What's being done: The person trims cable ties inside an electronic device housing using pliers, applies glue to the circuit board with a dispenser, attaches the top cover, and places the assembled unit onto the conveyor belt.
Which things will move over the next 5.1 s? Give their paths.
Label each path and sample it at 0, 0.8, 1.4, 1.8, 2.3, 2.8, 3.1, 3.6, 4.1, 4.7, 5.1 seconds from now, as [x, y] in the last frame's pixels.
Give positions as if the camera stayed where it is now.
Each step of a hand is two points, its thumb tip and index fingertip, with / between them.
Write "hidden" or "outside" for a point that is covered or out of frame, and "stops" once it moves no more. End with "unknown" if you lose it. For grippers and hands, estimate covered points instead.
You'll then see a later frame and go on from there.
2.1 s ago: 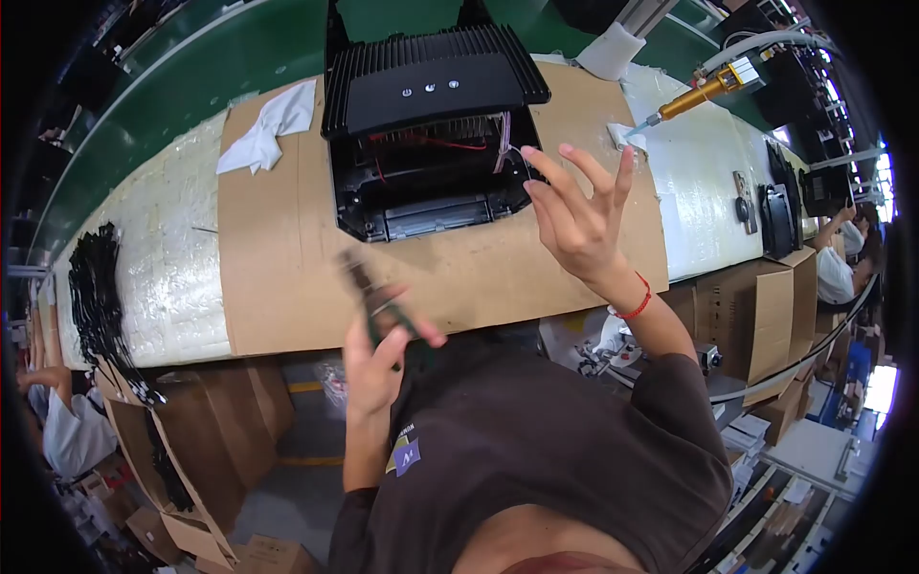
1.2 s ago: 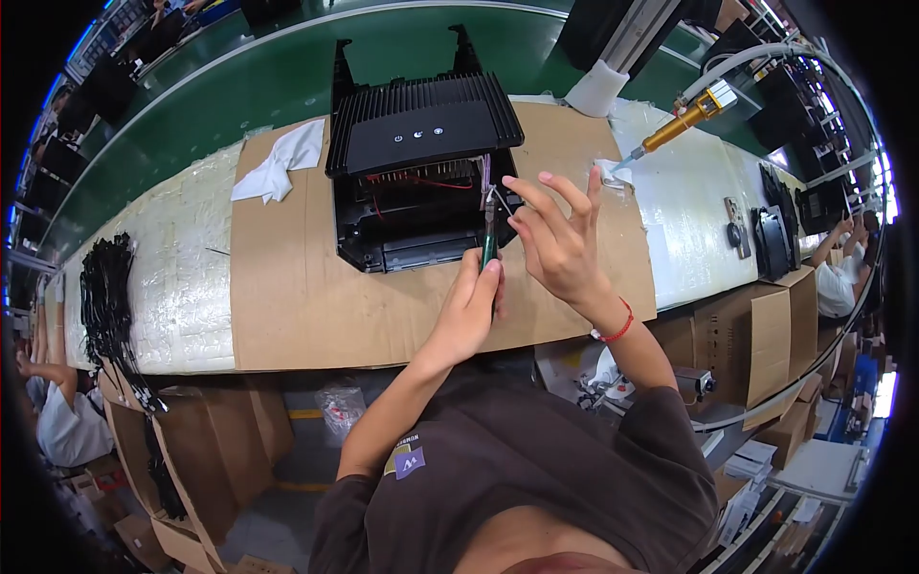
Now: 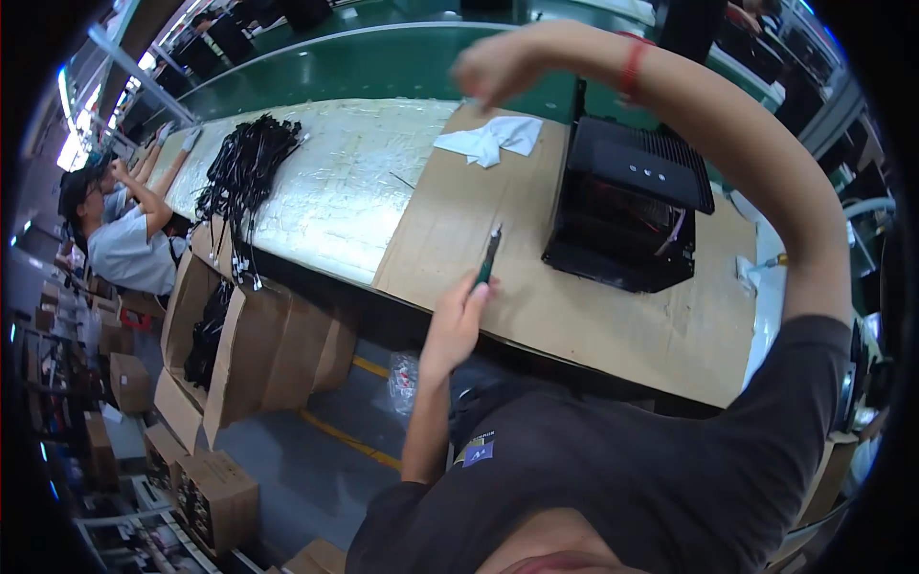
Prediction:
green-handled cutting pliers: [488, 260] [446, 246] stops
black ribbed top cover with circuit board: [643, 164] [638, 212] [633, 319] [615, 317] [619, 320] [608, 315] [608, 313] [599, 319] [596, 321] [609, 316] [621, 315]
gold glue dispenser: [777, 261] [777, 261] [777, 261] [807, 249] [825, 241] [784, 251] [773, 253] [765, 248] [763, 251] [771, 256] [774, 269]
left hand: [483, 288]/[492, 286] [589, 344]/[607, 312] [612, 323]/[641, 313] [577, 313]/[603, 304] [592, 334]/[618, 320] [591, 335]/[605, 315] [591, 346]/[604, 324] [587, 358]/[601, 328] [581, 359]/[592, 328] [593, 338]/[605, 320] [605, 326]/[623, 318]
right hand: [482, 119]/[486, 98] [628, 163]/[646, 140] [753, 317]/[751, 315] [792, 247]/[808, 250] [813, 232]/[823, 223] [760, 248]/[785, 221] [745, 251]/[773, 221] [732, 250]/[763, 218] [732, 256]/[766, 224] [742, 257]/[773, 228] [740, 270]/[784, 225]

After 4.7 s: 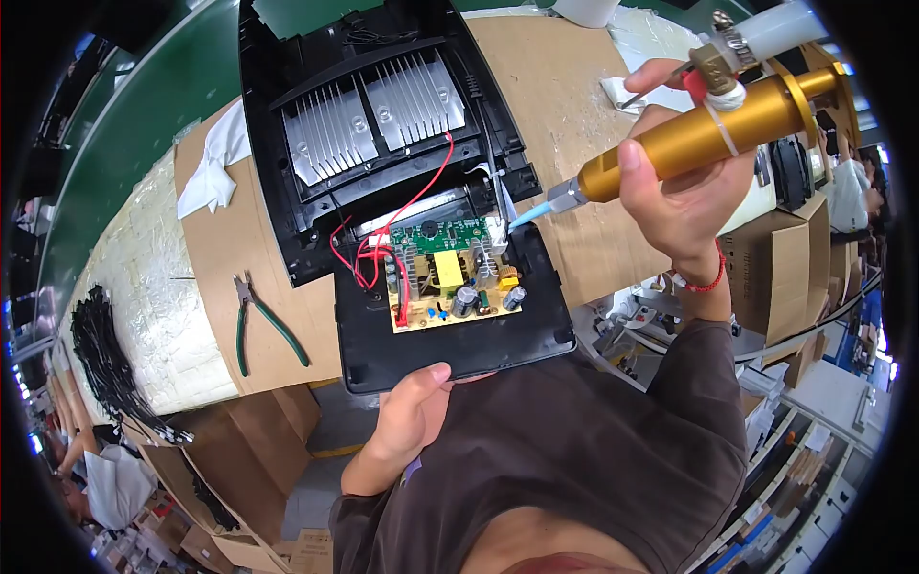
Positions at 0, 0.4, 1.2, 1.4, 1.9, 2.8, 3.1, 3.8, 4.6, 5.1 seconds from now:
black ribbed top cover with circuit board: [452, 300] [463, 301] [472, 299] [472, 299] [467, 292] [460, 288] [460, 289] [460, 291] [477, 315] [477, 311]
gold glue dispenser: [692, 139] [705, 178] [701, 173] [697, 166] [696, 128] [600, 74] [605, 78] [610, 101] [695, 233] [686, 234]
left hand: [437, 372]/[447, 317] [437, 366]/[465, 311] [444, 364]/[463, 305] [444, 364]/[463, 305] [466, 357]/[469, 306] [479, 354]/[468, 318] unknown
right hand: [623, 145]/[674, 68] [627, 181]/[704, 65] [617, 181]/[688, 90] [614, 179]/[688, 93] [635, 138]/[686, 55] [499, 110]/[586, 4] [506, 139]/[630, 30] [497, 107]/[593, 6] [620, 234]/[723, 71] [560, 251]/[680, 129]

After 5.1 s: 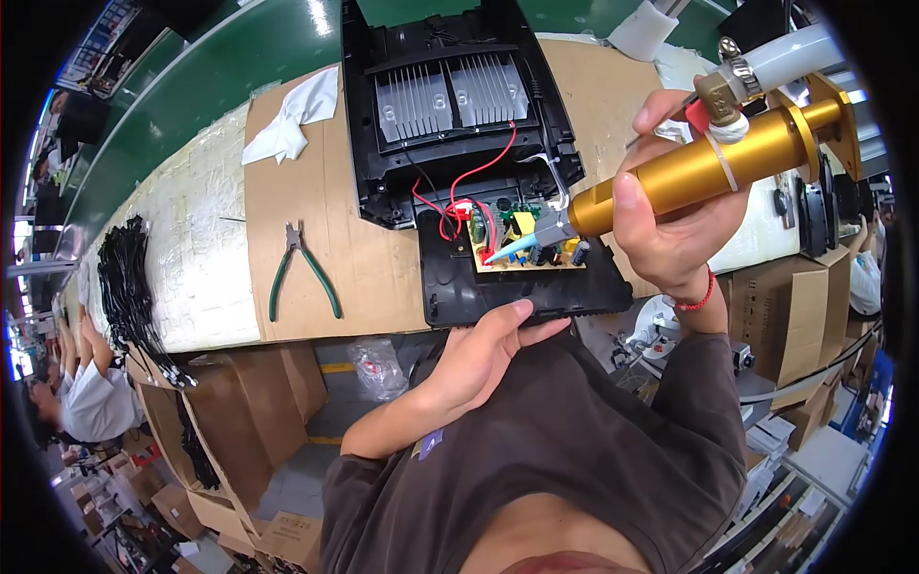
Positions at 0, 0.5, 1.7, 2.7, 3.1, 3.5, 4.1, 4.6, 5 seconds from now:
black device housing: [451, 105] [451, 105] [451, 105] [458, 87] [454, 89] [431, 99] [495, 214] [488, 85] [469, 15]
black ribbed top cover with circuit board: [523, 263] [526, 263] [485, 259] [536, 201] [536, 195] [492, 186] [522, 407] outside hidden
gold glue dispenser: [692, 172] [694, 159] [741, 88] [733, 80] stops
left hand: [512, 300]/[546, 285] [516, 308]/[540, 278] [455, 293]/[434, 281] [441, 177]/[495, 127] [457, 168]/[494, 121] [405, 203]/[362, 163] [424, 447]/[357, 398] unknown
right hand: [601, 186]/[681, 98] [623, 165]/[690, 76] [731, 84]/[753, 71] [595, 224]/[588, 139] [582, 208]/[590, 140] [560, 200]/[586, 140] [653, 416]/[674, 364] unknown

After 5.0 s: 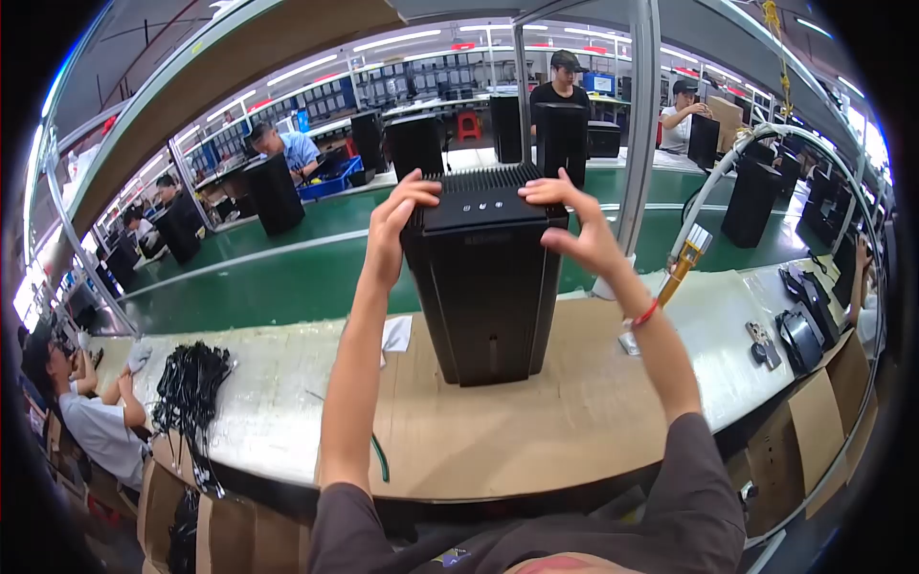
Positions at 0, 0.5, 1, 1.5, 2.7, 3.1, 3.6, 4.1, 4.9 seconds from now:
black device housing: [488, 298] [484, 286] [471, 266] [458, 275] [467, 276] [449, 262] [426, 262] [471, 258] [496, 234]
black ribbed top cover with circuit board: [484, 198] [477, 201] [466, 207] [473, 212] [475, 217] [463, 210] [460, 219] [470, 206] [479, 185]
left hand: [411, 206]/[433, 206] [447, 245]/[432, 211] [453, 254]/[434, 230] [367, 196]/[387, 181] [378, 196]/[398, 180] [383, 209]/[416, 195] [388, 209]/[424, 198] [405, 229]/[392, 211] [451, 246]/[404, 189]
right hand: [542, 242]/[537, 202] [519, 238]/[536, 210] [517, 248]/[534, 210] [563, 229]/[538, 210] [580, 220]/[542, 207] [590, 218]/[533, 182] [582, 206]/[534, 193] [594, 202]/[559, 194] [514, 241]/[549, 162]

